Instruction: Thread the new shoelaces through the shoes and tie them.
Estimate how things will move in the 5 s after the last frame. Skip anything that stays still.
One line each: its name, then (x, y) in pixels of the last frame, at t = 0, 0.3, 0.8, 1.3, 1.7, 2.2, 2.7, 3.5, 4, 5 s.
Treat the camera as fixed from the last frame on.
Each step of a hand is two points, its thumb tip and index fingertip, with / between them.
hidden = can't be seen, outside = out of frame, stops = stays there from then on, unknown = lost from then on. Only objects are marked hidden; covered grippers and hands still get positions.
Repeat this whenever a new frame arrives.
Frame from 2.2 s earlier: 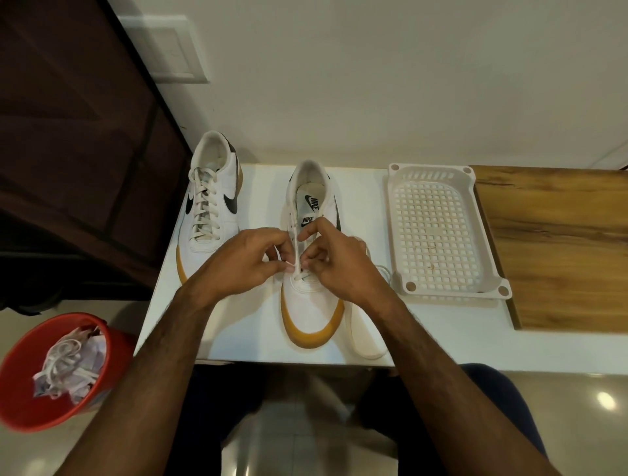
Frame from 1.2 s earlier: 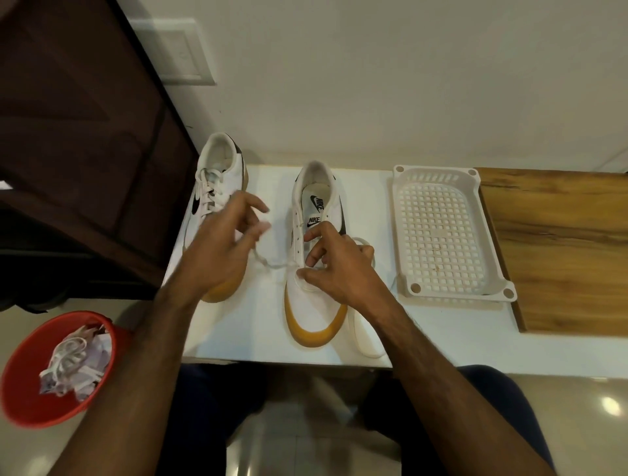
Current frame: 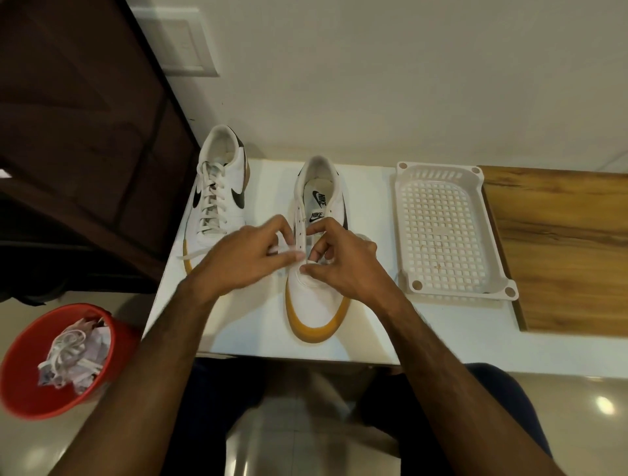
white shoelace: (285, 251) (292, 256) (273, 240) (312, 269) (311, 266) (309, 265) (312, 267) (289, 245) (289, 237) (253, 211)
left hand: (304, 252)/(289, 245) (298, 256)/(290, 267) (226, 195)/(227, 208) (303, 267)/(296, 257) (298, 257)/(294, 254) (292, 242)/(282, 260) (298, 254)/(292, 257) (271, 216)/(265, 233) (265, 190)/(258, 212) (221, 167)/(249, 141)
right hand: (299, 265)/(308, 232) (298, 267)/(307, 232) (302, 273)/(306, 235) (327, 269)/(324, 262) (326, 259)/(323, 261) (326, 253)/(320, 254) (330, 271)/(331, 263) (329, 264)/(320, 262) (303, 245)/(302, 255) (343, 220)/(330, 229)

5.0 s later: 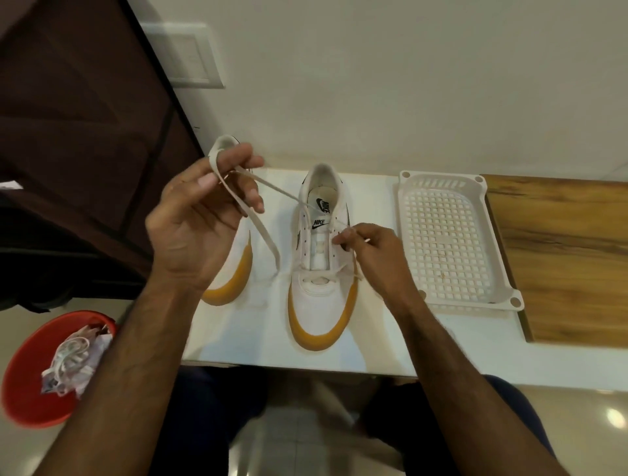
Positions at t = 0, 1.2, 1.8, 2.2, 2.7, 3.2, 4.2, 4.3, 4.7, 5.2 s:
white shoelace: (257, 221) (314, 238) (303, 217) (329, 245) (327, 246) (327, 241) (328, 264) (329, 264) (327, 264) (332, 269)
left hand: (226, 179)/(253, 153) (298, 229)/(301, 225) (229, 221)/(227, 220) (336, 247)/(342, 225) (321, 243)/(320, 238) (321, 241)/(315, 243) (323, 259)/(322, 258) (325, 260)/(324, 258) (330, 255)/(327, 251) (314, 250)/(336, 234)
right hand: (347, 229)/(334, 238) (328, 237)/(322, 243) (382, 208)/(379, 223) (338, 244)/(330, 243) (329, 256)/(336, 246) (332, 244)/(337, 235) (341, 261)/(339, 259) (340, 260)/(339, 259) (334, 254)/(338, 257) (363, 242)/(359, 245)

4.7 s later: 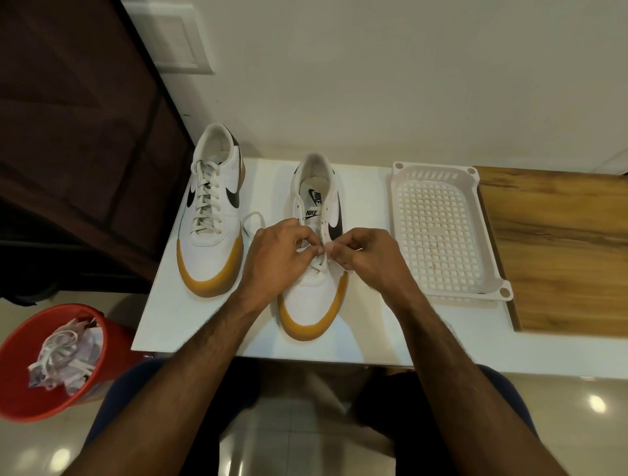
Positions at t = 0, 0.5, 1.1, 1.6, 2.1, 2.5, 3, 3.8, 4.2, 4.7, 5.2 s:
white shoelace: (320, 255) (325, 260) (344, 235) (329, 244) (354, 232) (348, 235) (362, 228) (350, 229) (353, 235) (352, 230) (355, 227)
left hand: (322, 246)/(320, 242) (306, 241)/(328, 225) (317, 247)/(330, 227) (312, 245)/(331, 230) (309, 244)/(328, 232) (316, 248)/(329, 232) (315, 250)/(329, 231) (294, 237)/(330, 229) (292, 236)/(331, 229) (275, 244)/(322, 224) (294, 242)/(310, 225)
right hand: (326, 245)/(331, 248) (356, 233)/(352, 237) (355, 227)/(378, 213) (330, 239)/(333, 253) (379, 214)/(371, 226) (331, 239)/(336, 250) (336, 233)/(341, 246) (326, 240)/(335, 251) (386, 219)/(382, 221) (337, 243)/(340, 236) (335, 234)/(337, 235)

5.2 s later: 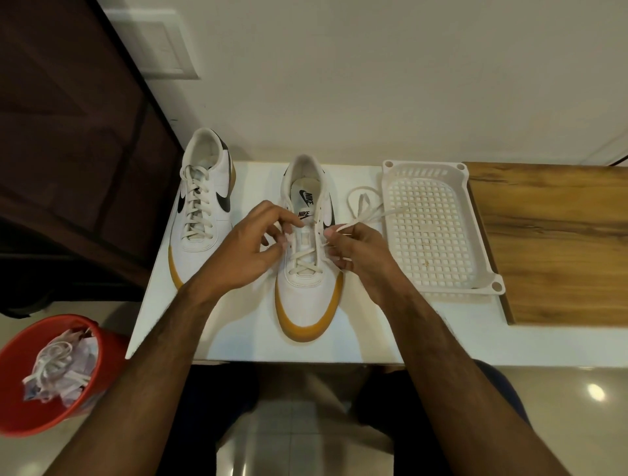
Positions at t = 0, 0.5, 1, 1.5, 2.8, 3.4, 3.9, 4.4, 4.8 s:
white shoelace: (345, 227) (341, 232) (344, 232) (336, 251) (329, 214) (308, 232) (331, 225) (362, 250) (294, 235)
left hand: (285, 244)/(301, 227) (287, 263)/(291, 259) (331, 272)/(329, 257) (327, 250)/(329, 255) (298, 221)/(307, 232) (270, 215)/(260, 236) (276, 227)/(271, 245) (320, 239)/(332, 234) (289, 227)/(274, 229)
right hand: (326, 235)/(328, 236) (330, 243)/(332, 237) (362, 217)/(359, 218) (342, 250)/(344, 239) (370, 205)/(359, 221) (348, 239)/(350, 250) (400, 182)/(405, 203) (360, 203)/(347, 208) (307, 241)/(298, 228)

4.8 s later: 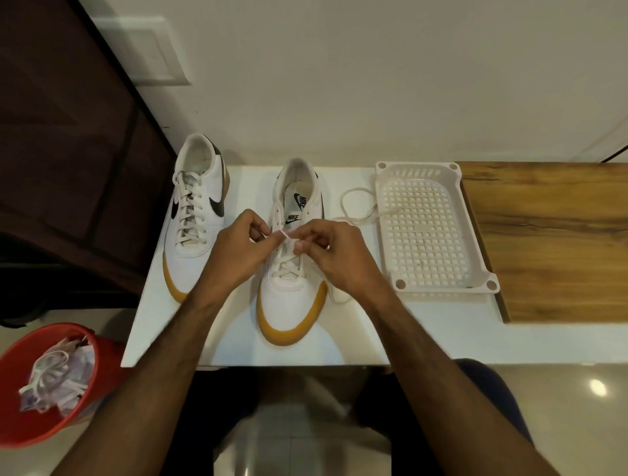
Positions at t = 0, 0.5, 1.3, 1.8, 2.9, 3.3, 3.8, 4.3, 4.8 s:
white shoelace: (287, 238) (282, 255) (278, 252) (282, 251) (261, 234) (282, 258) stops
left hand: (283, 231)/(268, 233) (268, 236)/(269, 241) (276, 242)/(271, 242) (256, 220)/(252, 222) (231, 204)/(243, 215) (263, 231)/(257, 225) (269, 246)/(268, 243) (271, 244)/(270, 243) (275, 243)/(272, 253)
right hand: (301, 244)/(292, 232) (292, 248)/(288, 246) (284, 247)/(282, 246) (295, 253)/(286, 241) (293, 256)/(290, 242) (303, 259)/(292, 242) (288, 256)/(284, 252) (289, 253)/(283, 247) (289, 249)/(287, 252)

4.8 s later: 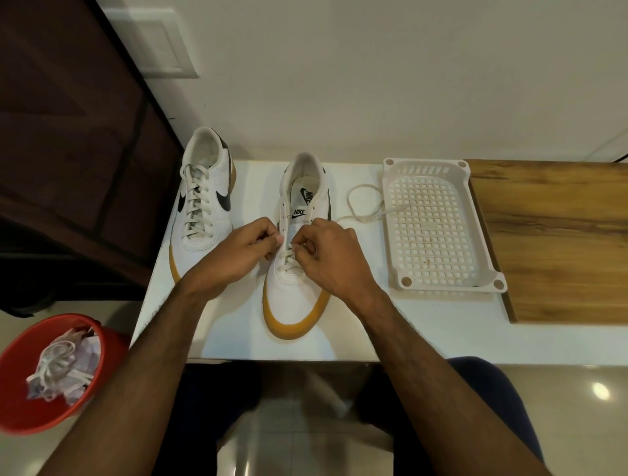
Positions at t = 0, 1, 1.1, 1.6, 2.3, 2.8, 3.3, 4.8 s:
white shoelace: (287, 253) (286, 256) (285, 254) (288, 256) (262, 224) (275, 212) (257, 213) (305, 239)
left hand: (281, 238)/(278, 247) (259, 244)/(271, 250) (264, 235)/(270, 236) (281, 236)/(276, 248) (240, 195)/(246, 211) (241, 188)/(245, 213) (172, 186)/(171, 168) (296, 239)/(292, 236)
right hand: (295, 244)/(294, 246) (293, 251)/(288, 243) (295, 254)/(289, 245) (302, 251)/(292, 246) (308, 248)/(310, 246) (302, 235)/(306, 241) (305, 238)/(311, 244) (319, 240)/(318, 237)

